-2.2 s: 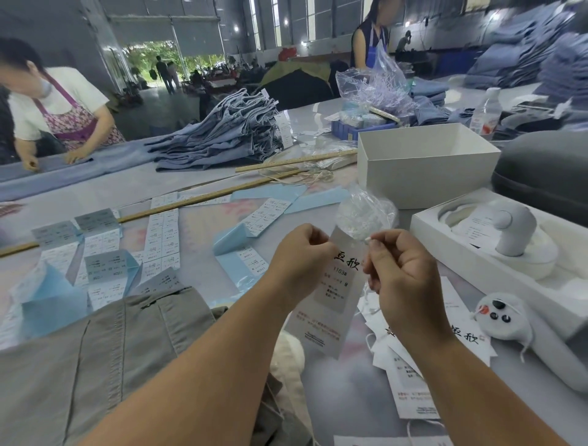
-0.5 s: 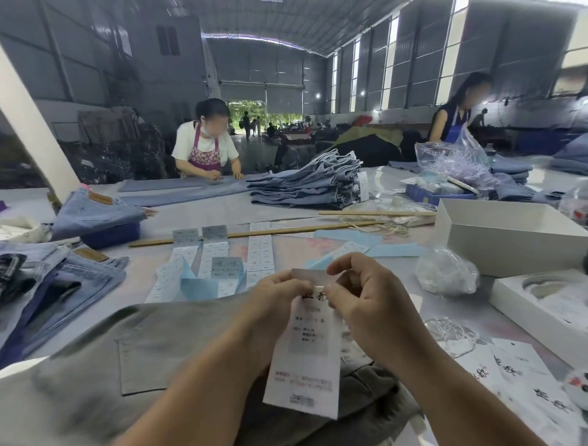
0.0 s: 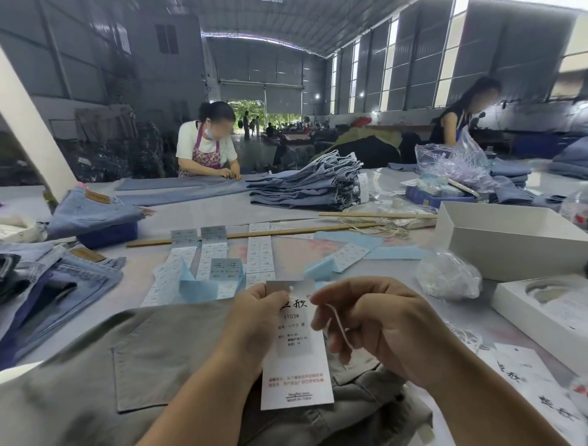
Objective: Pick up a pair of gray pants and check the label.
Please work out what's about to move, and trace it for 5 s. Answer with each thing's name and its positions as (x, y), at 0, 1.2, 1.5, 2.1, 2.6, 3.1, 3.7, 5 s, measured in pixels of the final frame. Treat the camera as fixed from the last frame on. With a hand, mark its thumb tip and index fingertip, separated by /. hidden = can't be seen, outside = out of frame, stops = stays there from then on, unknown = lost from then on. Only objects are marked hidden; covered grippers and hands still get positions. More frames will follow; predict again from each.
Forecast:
white paper hang tag: (296, 345) (299, 354) (299, 353) (303, 353) (307, 364) (297, 354) (299, 355) (297, 366)
white tag string: (339, 325) (341, 378) (341, 401) (344, 400) (344, 408) (344, 395) (345, 397) (342, 406)
left hand: (287, 293)/(295, 292) (293, 288)/(302, 287) (296, 287)/(306, 288) (307, 293)/(310, 298) (301, 297)/(316, 301) (309, 305)/(319, 304) (295, 308)/(310, 299) (313, 317)/(317, 312)
right hand: (349, 323)/(310, 313) (327, 278)/(312, 308) (305, 298)/(303, 339) (304, 302)/(304, 343) (299, 308)/(290, 342) (306, 312)/(302, 345) (305, 308)/(299, 340) (306, 313)/(295, 339)

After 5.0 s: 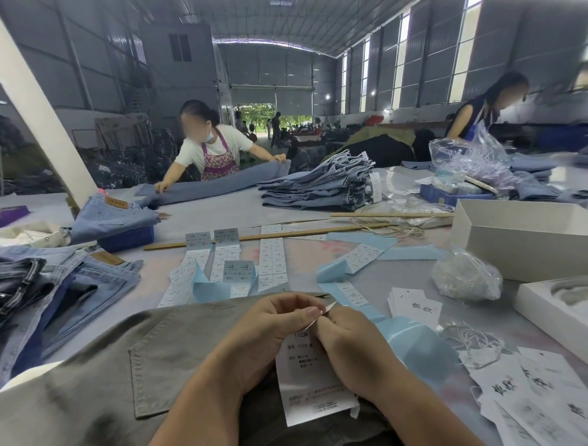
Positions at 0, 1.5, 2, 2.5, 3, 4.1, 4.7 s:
white paper hang tag: (309, 368) (329, 383) (324, 378) (309, 369) (342, 383) outside outside
white tag string: (355, 409) hidden hidden (303, 312) (315, 320) hidden hidden
left hand: (324, 319)/(328, 313) (327, 322)/(323, 315) (317, 312)/(319, 317) (249, 287)/(262, 290) (286, 298)/(287, 304) (359, 348)/(354, 347) (382, 374)/(379, 381)
right hand: (317, 314)/(307, 341) (317, 318)/(307, 340) (312, 318)/(304, 339) (349, 335)/(324, 339) (350, 313)/(336, 319) (411, 358)/(426, 381) (396, 400)/(413, 415)

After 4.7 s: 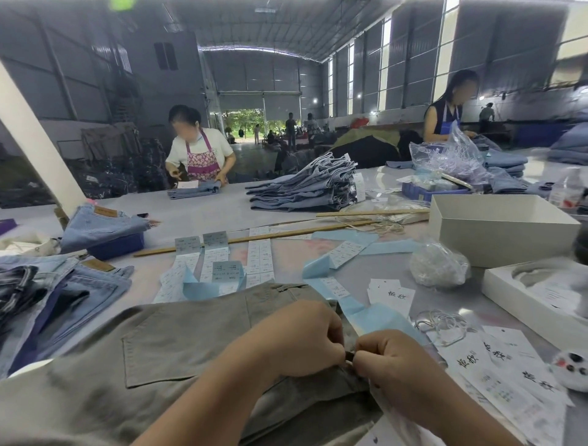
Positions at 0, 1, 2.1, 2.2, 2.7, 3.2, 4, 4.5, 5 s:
white paper hang tag: (386, 409) hidden (340, 374) (334, 374) (327, 369) (329, 367) (330, 368) (333, 373) (334, 373)
white tag string: hidden (333, 325) (307, 305) (304, 306) (314, 310) (316, 336) (319, 338) stops
left hand: (347, 347)/(344, 353) (327, 330)/(339, 337) (310, 301)/(310, 300) (309, 302)/(307, 299) (314, 301)/(325, 304) (318, 313)/(318, 319) (324, 318)/(323, 329) (327, 323)/(326, 327) (331, 324)/(331, 327)
right hand: (355, 365)/(370, 377) (328, 350)/(324, 338) (319, 322)/(316, 325) (309, 317)/(306, 305) (312, 310)/(321, 296) (310, 314)/(327, 307) (314, 313)/(324, 307) (330, 330)/(325, 329) (328, 326)/(323, 322)

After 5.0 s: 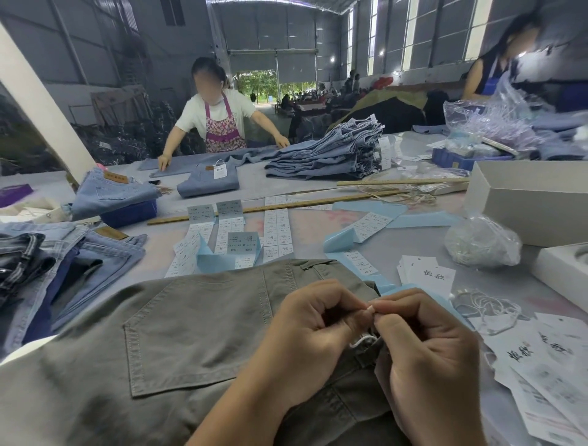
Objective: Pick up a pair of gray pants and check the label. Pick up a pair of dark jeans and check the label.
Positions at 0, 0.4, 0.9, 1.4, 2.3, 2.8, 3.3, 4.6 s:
white paper hang tag: (383, 379) (386, 385) (403, 396) (380, 437) hidden hidden hidden hidden
dark jeans with butterfly pocket: (22, 262) (22, 262) (22, 262) (22, 262) (22, 262) (22, 262) outside outside
left hand: (378, 318)/(380, 322) (379, 325)/(382, 331) (376, 308)/(377, 321) (351, 283)/(358, 293) (249, 335)/(232, 298) outside outside outside
right hand: (373, 318)/(366, 313) (375, 322)/(368, 323) (373, 308)/(369, 314) (402, 370)/(403, 348) (373, 332)/(346, 286) outside outside outside

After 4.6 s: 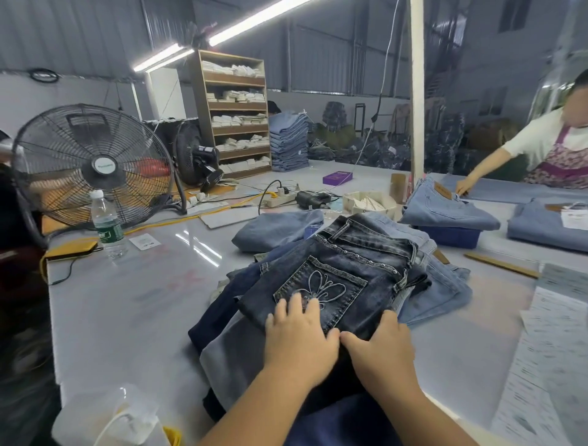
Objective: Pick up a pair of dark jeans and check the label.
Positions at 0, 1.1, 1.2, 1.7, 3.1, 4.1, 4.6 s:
dark jeans with butterfly pocket: (323, 285) (445, 359) hidden hidden hidden hidden hidden
left hand: (336, 326)/(313, 291) (326, 280)/(321, 281) (360, 286)/(349, 294) unknown
right hand: (343, 333)/(370, 325) (364, 259)/(386, 246) (409, 280)/(433, 251) unknown

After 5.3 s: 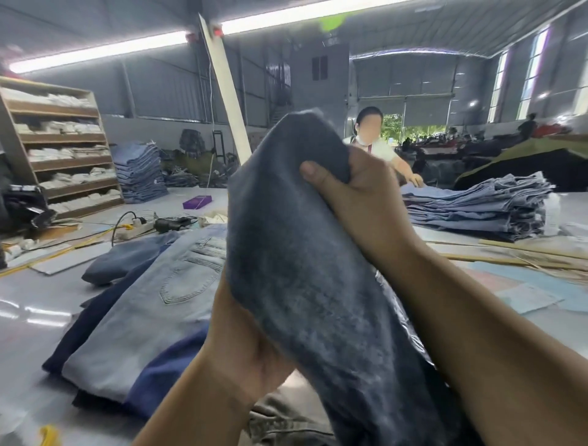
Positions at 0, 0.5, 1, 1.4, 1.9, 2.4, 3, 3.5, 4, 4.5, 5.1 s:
dark jeans with butterfly pocket: (345, 322) (288, 357) (315, 376) (294, 355) (314, 359) (304, 358) (331, 351) (315, 338) (313, 305) (333, 342) (366, 357)
right hand: (305, 163)/(309, 168) (235, 259)/(254, 256) (297, 297)/(301, 297) (280, 279)/(283, 281) (389, 324)/(409, 316) (387, 317)/(395, 305) (398, 276)/(402, 312) (394, 327)/(386, 330) (396, 302)/(389, 277) (460, 296)/(462, 286) (552, 371)/(532, 349)

